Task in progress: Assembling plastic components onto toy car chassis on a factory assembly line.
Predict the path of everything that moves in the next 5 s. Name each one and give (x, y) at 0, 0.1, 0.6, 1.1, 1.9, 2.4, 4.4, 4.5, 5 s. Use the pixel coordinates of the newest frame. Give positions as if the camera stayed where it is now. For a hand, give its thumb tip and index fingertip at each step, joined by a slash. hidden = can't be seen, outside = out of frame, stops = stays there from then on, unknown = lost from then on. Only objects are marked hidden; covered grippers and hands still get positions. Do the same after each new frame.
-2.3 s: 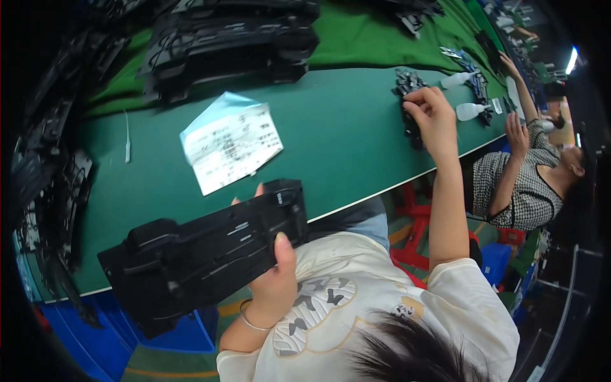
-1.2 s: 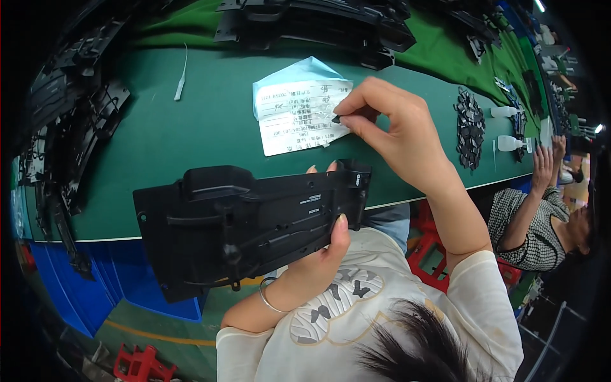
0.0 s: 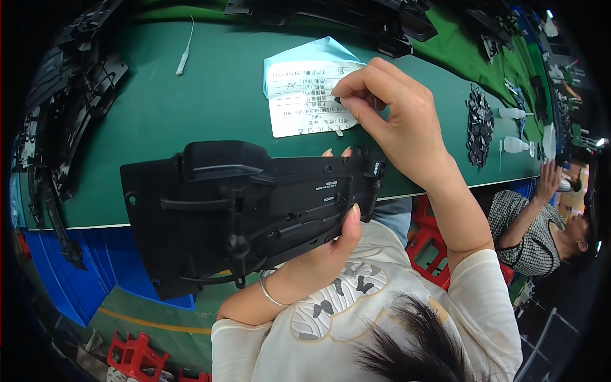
black toy car chassis: (256, 215) (255, 215) (255, 211) (260, 198) (262, 215) (265, 221) (269, 233) (267, 229) (264, 219)
small black plastic piece: (338, 99) (337, 99) (337, 99) (393, 148) (379, 226) (370, 211) (369, 216) (370, 214) hidden
left hand: (356, 214)/(346, 164) (355, 213)/(346, 164) (357, 213)/(349, 163) (351, 207)/(340, 155) (335, 215)/(301, 159) (342, 223)/(331, 167) (346, 225)/(275, 165) (347, 225)/(304, 165) (329, 223)/(263, 167)
right hand: (353, 101)/(349, 93) (353, 101)/(349, 93) (356, 99)/(354, 92) (410, 148)/(396, 132) (375, 236)/(381, 218) (370, 221)/(378, 209) (377, 223)/(384, 212) (379, 219)/(385, 211) (363, 228)/(371, 209)

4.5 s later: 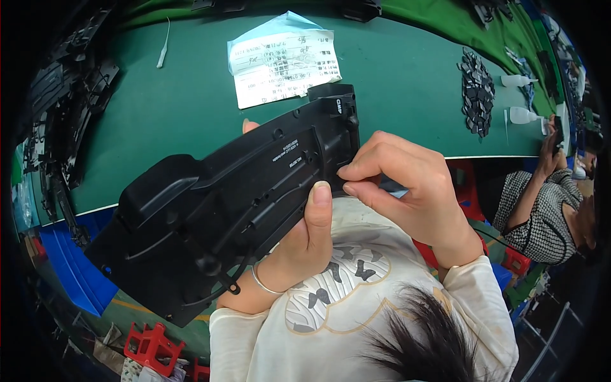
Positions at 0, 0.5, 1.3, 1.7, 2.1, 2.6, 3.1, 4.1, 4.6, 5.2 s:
black toy car chassis: (237, 196) (230, 188) (237, 190) (235, 179) (161, 128) outside outside (570, 93) (524, 58) (529, 64)
stack of black toy car chassis: (296, 5) (296, 5) (296, 5) (296, 5) (296, 5) outside outside (567, 127) (528, 92) (530, 92)
left hand: (319, 192)/(272, 134) (298, 189)/(238, 140) (311, 184)/(253, 136) (310, 178)/(261, 129) (162, 144)/(174, 120) outside outside (569, 78)/(564, 82) (525, 49)/(518, 53) (540, 43)/(513, 45)
right hand: (357, 187)/(360, 176) (337, 195)/(344, 174) (342, 177)/(357, 178) (342, 173)/(356, 173) outside outside outside (569, 110)/(559, 106) (529, 77)/(519, 78) (539, 82)/(539, 84)

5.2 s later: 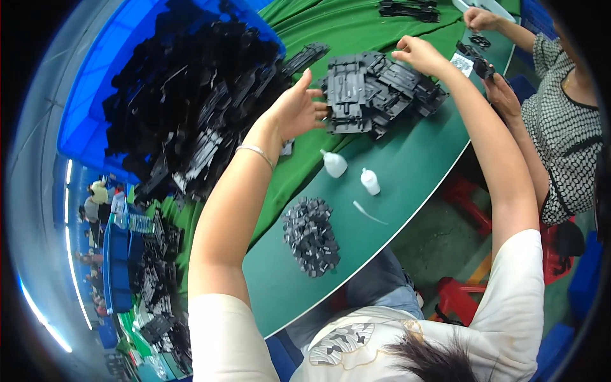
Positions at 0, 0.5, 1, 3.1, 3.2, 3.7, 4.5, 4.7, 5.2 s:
black toy car chassis: hidden hidden hidden (222, 330) (231, 324) (248, 324) (233, 327) (222, 334) (219, 335)
left hand: (309, 70)/(328, 94) (223, 310)/(237, 294) (260, 327)/(264, 325) (237, 334)/(240, 324) (240, 333)/(243, 323) (229, 339)/(236, 325) (245, 346)/(249, 322) (233, 354)/(236, 327) (221, 351)/(226, 327)
right hand: (391, 55)/(400, 49) (325, 225)/(318, 218) (186, 165)/(173, 152) (277, 318)/(278, 316) (273, 322)/(271, 311) (269, 295)/(276, 295) (299, 214)/(297, 209) (300, 210)/(299, 205) (300, 197)/(296, 190)

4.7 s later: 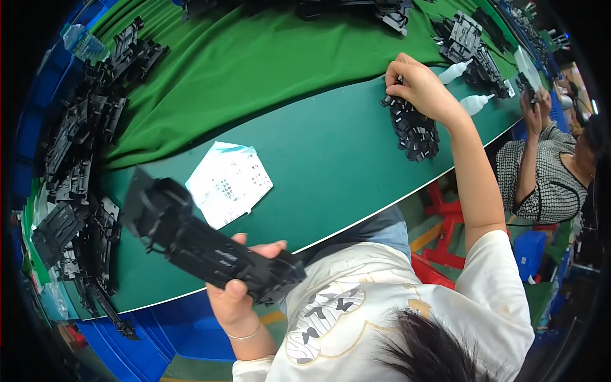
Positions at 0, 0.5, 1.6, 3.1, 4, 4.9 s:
black toy car chassis: (210, 244) (191, 247) (186, 240) (179, 242) (175, 260) (176, 262)
small black plastic piece: hidden (409, 74) (256, 177) (251, 183) (251, 226) (249, 228)
left hand: (240, 291)/(238, 230) (199, 285)/(203, 230) (219, 257)/(212, 227) (217, 249)/(213, 225) (228, 259)/(203, 230) (231, 260)/(207, 229)
right hand: (393, 88)/(397, 83) (413, 75)/(408, 68) (272, 172)/(258, 166) (263, 187)/(254, 177) (256, 236)/(255, 222) (253, 235)/(256, 225)

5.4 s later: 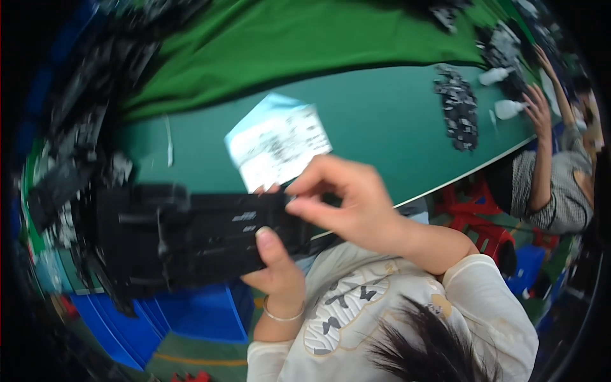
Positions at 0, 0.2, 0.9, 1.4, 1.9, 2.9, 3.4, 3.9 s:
black toy car chassis: (205, 234) (204, 229) (244, 200) (224, 197) (228, 208) (217, 212) stops
small black plastic piece: hidden hidden hidden (348, 109) (321, 120) (299, 136) stops
left hand: (267, 231)/(244, 198) (253, 234)/(234, 207) (241, 225)/(265, 191) (226, 224)/(227, 190) (230, 233)/(228, 198) (254, 237)/(238, 207) (259, 232)/(242, 205) (260, 233)/(243, 206)
right hand: (296, 211)/(298, 194) (337, 174)/(336, 148) (445, 77)/(448, 81) (350, 108)/(354, 104) (324, 122)/(312, 120) (314, 131)/(307, 124) stops

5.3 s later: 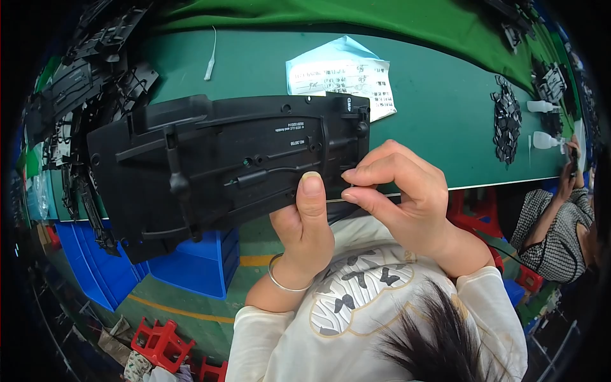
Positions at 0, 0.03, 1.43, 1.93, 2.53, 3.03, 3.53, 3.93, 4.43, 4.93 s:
black toy car chassis: (234, 167) (234, 167) (232, 171) (270, 38) outside outside stops
black toy car chassis: hidden hidden hidden hidden hidden hidden outside (352, 118) (308, 124) (378, 144)
left hand: (313, 191)/(291, 136) (313, 191)/(291, 136) (316, 188)/(289, 141) (258, 45)/(291, 38) outside (439, 52)/(439, 51) (484, 74)/outside (394, 154)/(369, 101) (345, 153)/(340, 100) (326, 127)/(382, 63)
right hand: (348, 196)/(357, 176) (350, 195)/(357, 175) (347, 193)/(354, 178) (464, 15)/outside unknown

